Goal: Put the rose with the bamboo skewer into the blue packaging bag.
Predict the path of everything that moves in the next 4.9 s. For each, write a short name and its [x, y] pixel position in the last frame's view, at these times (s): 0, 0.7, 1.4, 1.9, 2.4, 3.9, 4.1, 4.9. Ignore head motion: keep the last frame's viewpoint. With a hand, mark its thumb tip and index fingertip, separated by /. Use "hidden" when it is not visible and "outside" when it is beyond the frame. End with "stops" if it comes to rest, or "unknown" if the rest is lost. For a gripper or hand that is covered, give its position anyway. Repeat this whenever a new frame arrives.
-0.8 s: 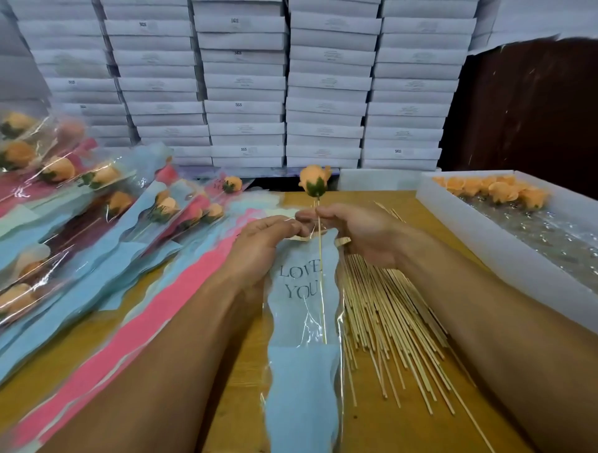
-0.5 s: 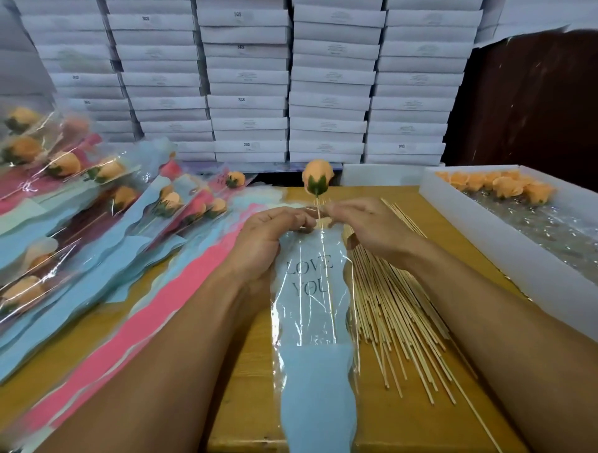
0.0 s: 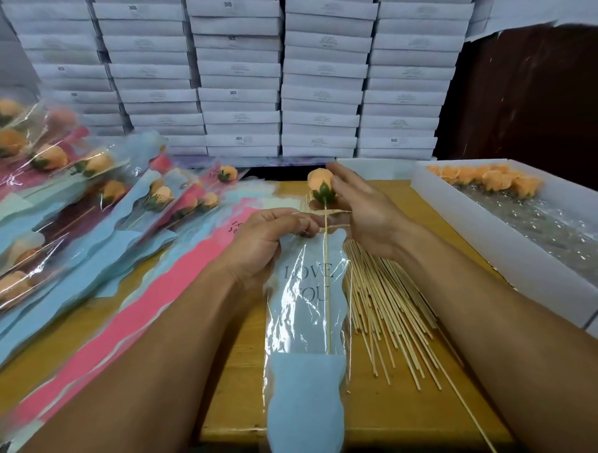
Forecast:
orange rose on bamboo skewer: [322, 191] [312, 214] [286, 265] [296, 215] [358, 171] [2, 97] outside outside
blue packaging bag: [306, 353] [326, 339] [320, 342] [332, 312] [298, 283] outside outside outside
left hand: [306, 227]/[317, 231] [306, 217]/[311, 219] [274, 217]/[278, 209] [260, 182]/[248, 181] [323, 265]/[326, 270] outside outside outside
right hand: [332, 180]/[325, 165] [320, 182]/[311, 205] [294, 223]/[302, 243] [303, 254]/[303, 255] [339, 185]/[343, 199] [276, 274]/[274, 276] [276, 275]/[275, 278] [275, 267]/[272, 272]

